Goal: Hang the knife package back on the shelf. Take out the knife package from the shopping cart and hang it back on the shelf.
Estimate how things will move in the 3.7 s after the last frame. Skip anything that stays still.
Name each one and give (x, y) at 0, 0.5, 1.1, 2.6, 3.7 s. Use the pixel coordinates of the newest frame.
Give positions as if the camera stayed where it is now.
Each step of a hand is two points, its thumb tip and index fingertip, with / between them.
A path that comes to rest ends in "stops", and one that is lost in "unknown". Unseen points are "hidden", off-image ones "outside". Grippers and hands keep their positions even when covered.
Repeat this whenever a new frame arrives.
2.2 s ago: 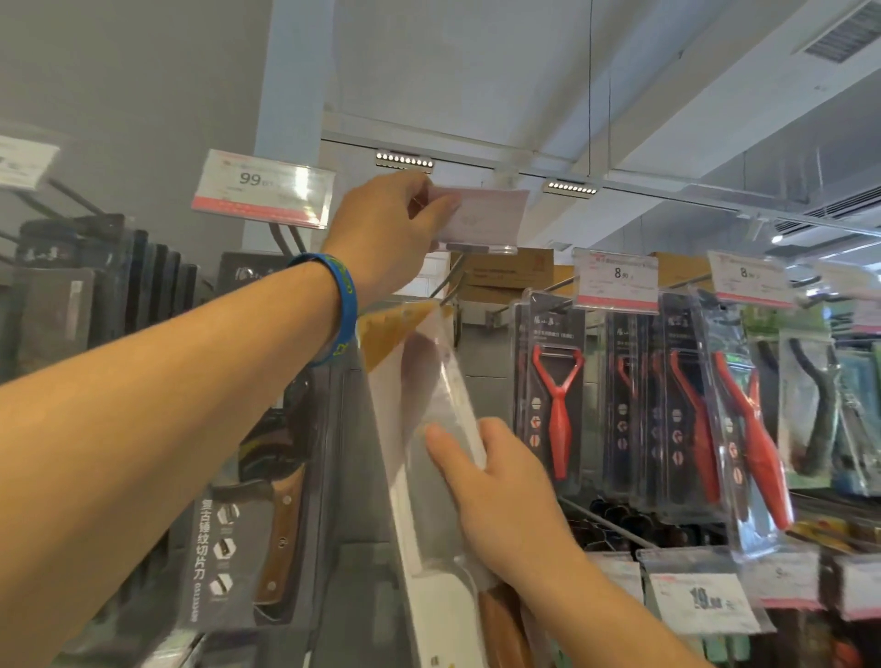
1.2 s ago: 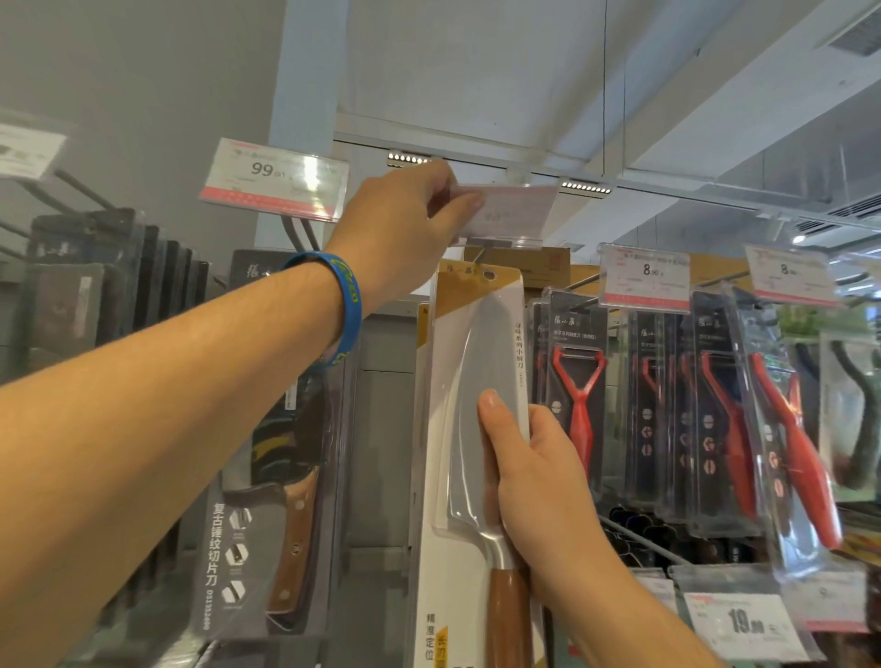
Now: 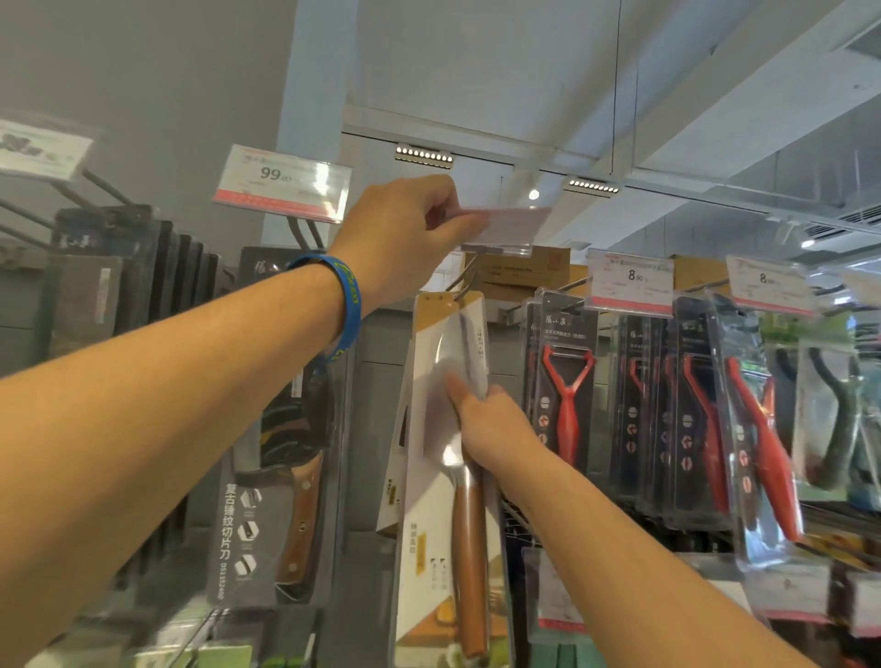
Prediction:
wood-handled knife in white and yellow package: (452, 482) (450, 440) (517, 490) hidden hidden
white and red 49 price tag in clear holder: (501, 227) (513, 264) (538, 322) hidden hidden
left hand: (483, 212)/(447, 238) (469, 267)/(458, 264) outside unknown
right hand: (449, 371)/(465, 395) (461, 436)/(455, 411) outside unknown

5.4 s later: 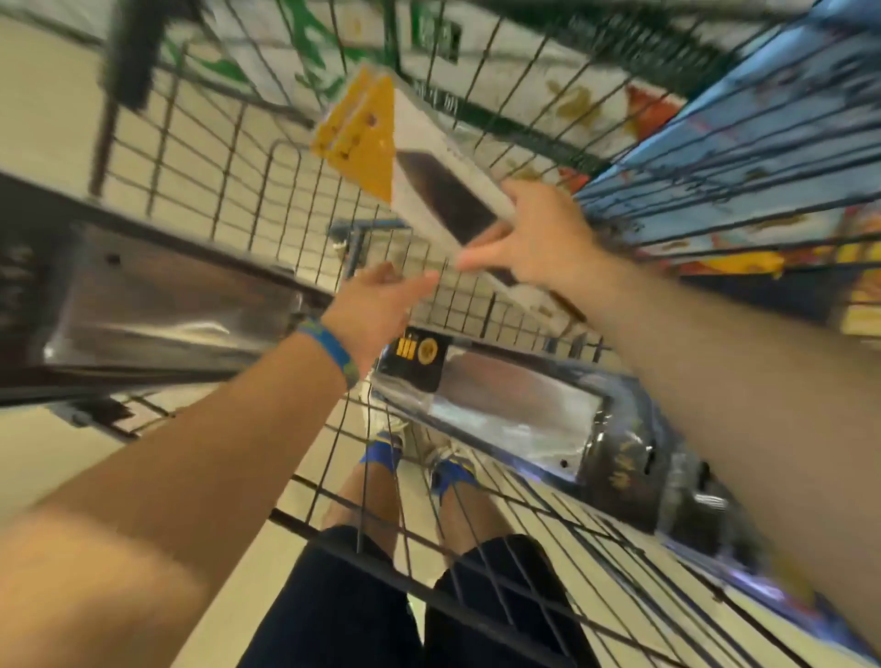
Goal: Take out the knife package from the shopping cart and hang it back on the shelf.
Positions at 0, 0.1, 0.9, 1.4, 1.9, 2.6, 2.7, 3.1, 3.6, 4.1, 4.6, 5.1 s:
wood-handled knife in white and yellow package: (427, 186) (411, 89) hidden hidden hidden hidden hidden hidden hidden hidden hidden hidden
wood-handled knife in white and yellow package: (447, 207) (453, 151) hidden hidden hidden hidden hidden hidden hidden hidden hidden hidden
left hand: (441, 274)/(428, 275) (462, 273)/(455, 272) unknown
right hand: (454, 266)/(476, 210) (450, 252)/(480, 178) unknown

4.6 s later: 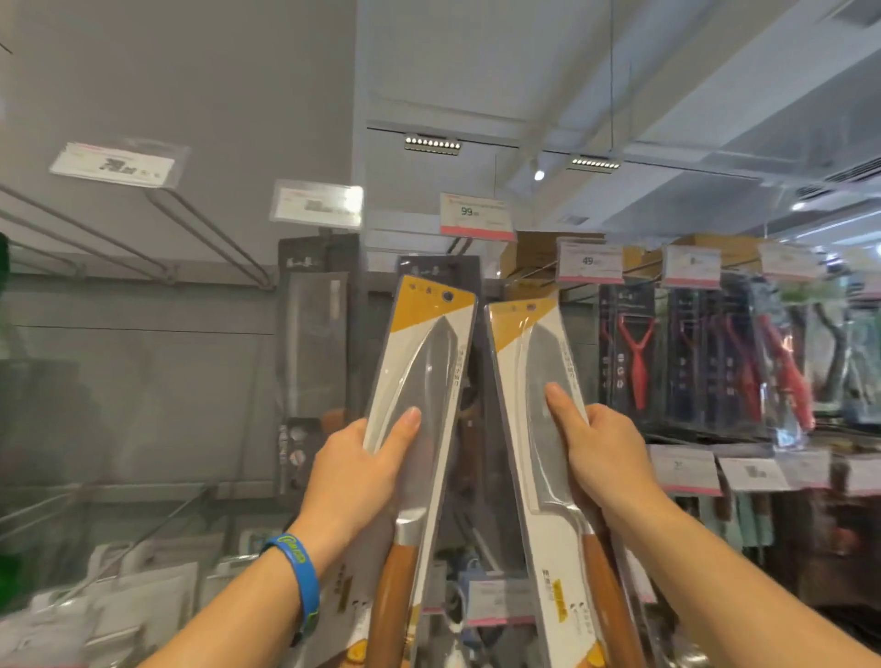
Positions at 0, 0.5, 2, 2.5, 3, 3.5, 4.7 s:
wood-handled knife in white and yellow package: (402, 482) (523, 435) (559, 399) (548, 411) (559, 413) (555, 409) (562, 409)
wood-handled knife in white and yellow package: (553, 482) (667, 422) (678, 385) (680, 386) (684, 388) (690, 392) (678, 389)
white and red 49 price tag in clear holder: (591, 262) (591, 262) (601, 218) (602, 220) (601, 219) (594, 242) (605, 219)
left hand: (418, 408)/(404, 451) (527, 376)/(515, 413) (574, 339)/(539, 377) (549, 340)/(531, 379) (576, 347)/(541, 386) (552, 339)/(536, 378) (579, 342)/(542, 380)
right hand: (560, 382)/(562, 429) (662, 336)/(661, 376) (684, 302)/(666, 337) (682, 302)/(668, 335) (689, 302)/(675, 340) (696, 305)/(678, 338) (684, 296)/(659, 330)

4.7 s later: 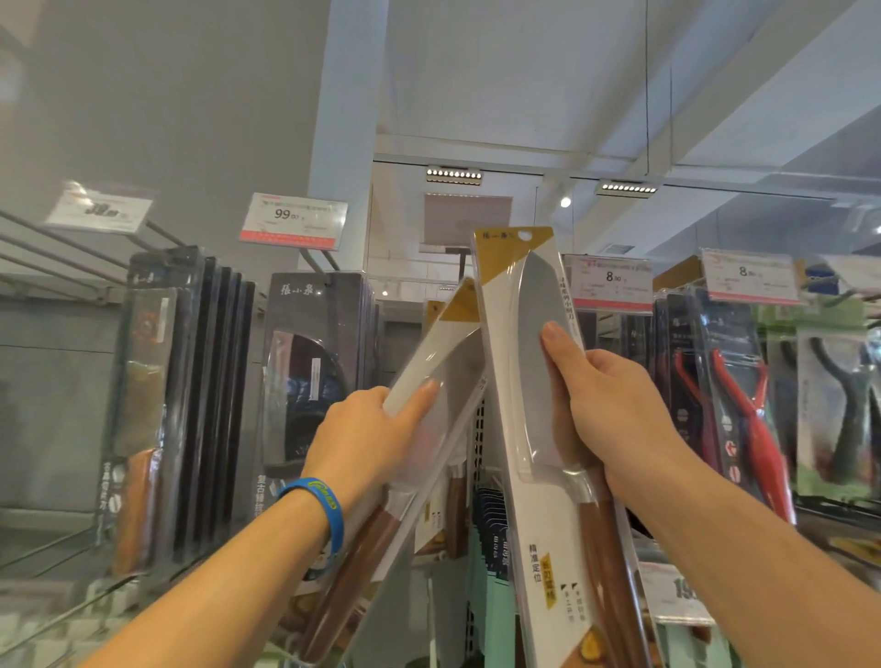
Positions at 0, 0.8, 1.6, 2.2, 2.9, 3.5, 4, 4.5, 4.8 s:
wood-handled knife in white and yellow package: (402, 468) (392, 455) (417, 453) (449, 427) (430, 465) stops
wood-handled knife in white and yellow package: (553, 452) (528, 446) (548, 460) (537, 453) (480, 469) (481, 466) (483, 469) (486, 473) (495, 475)
white and red 49 price tag in clear holder: (465, 220) (466, 220) (468, 223) (467, 222) (472, 238) (471, 248) stops
left hand: (430, 379)/(400, 427) (408, 371)/(389, 421) (413, 375)/(403, 428) (447, 317)/(408, 307) (456, 225)/(442, 242) (460, 238)/(439, 256) (459, 250)/(445, 260) (469, 243)/(446, 257) (468, 241)/(448, 248)
right hand: (556, 319)/(541, 366) (539, 324)/(521, 374) (556, 345)/(543, 392) (549, 346)/(536, 396) (486, 364)/(485, 414) (485, 366)/(482, 407) (492, 365)/(485, 409) (479, 358)/(483, 406) (502, 363)/(495, 405)

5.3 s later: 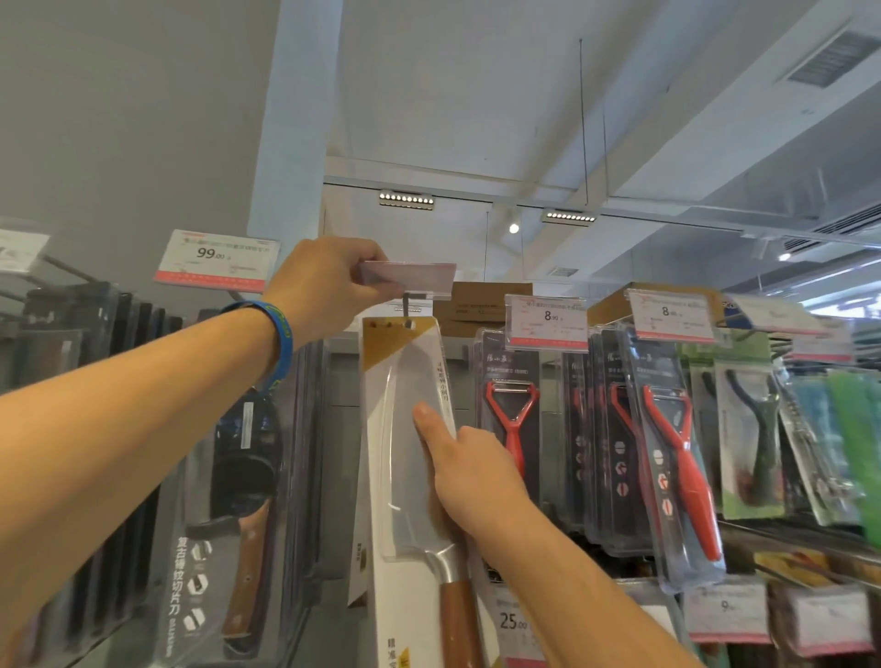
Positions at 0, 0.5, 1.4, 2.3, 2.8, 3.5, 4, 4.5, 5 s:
wood-handled knife in white and yellow package: (420, 510) (416, 521) (393, 498) hidden hidden hidden hidden hidden hidden
white and red 49 price tag in clear holder: (409, 277) (411, 272) (396, 316) hidden hidden hidden hidden hidden hidden
left hand: (403, 280)/(391, 275) (404, 273)/(387, 272) (359, 338)/(366, 310) unknown

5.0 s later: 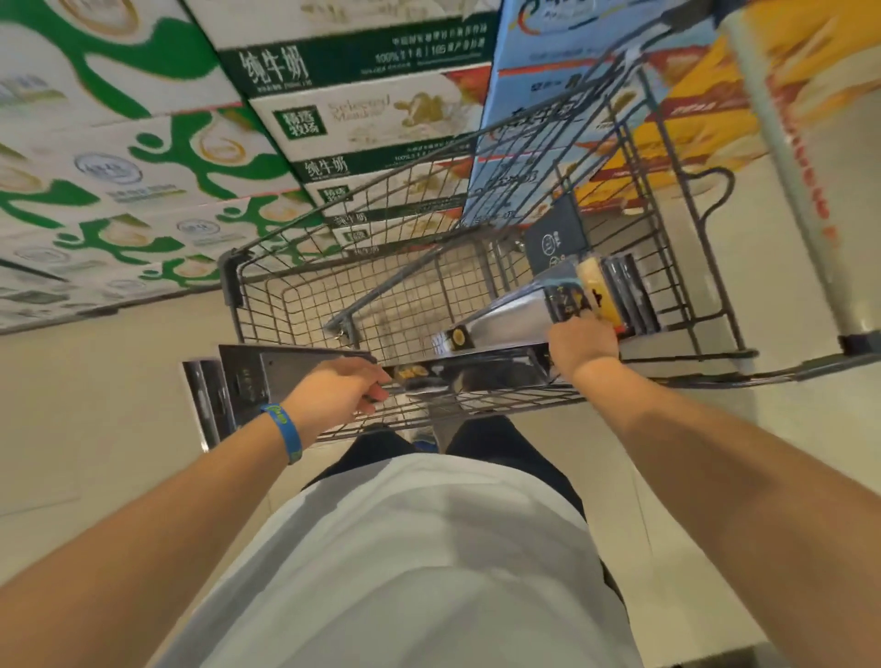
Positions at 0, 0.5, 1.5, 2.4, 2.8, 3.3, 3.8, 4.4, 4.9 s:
steel cleaver in black package: (512, 321) (484, 338) (221, 35) (335, 190) (548, 184) outside outside hidden hidden
steel cleaver in black package: (482, 369) (475, 364) outside (456, 222) (770, 277) outside outside hidden hidden
left hand: (376, 370)/(388, 380) (374, 363)/(395, 371) (298, 48)/(308, 97) (326, 222)/(326, 198) (572, 211)/(558, 229) outside outside unknown
right hand: (567, 340)/(568, 343) (527, 330)/(511, 315) unknown

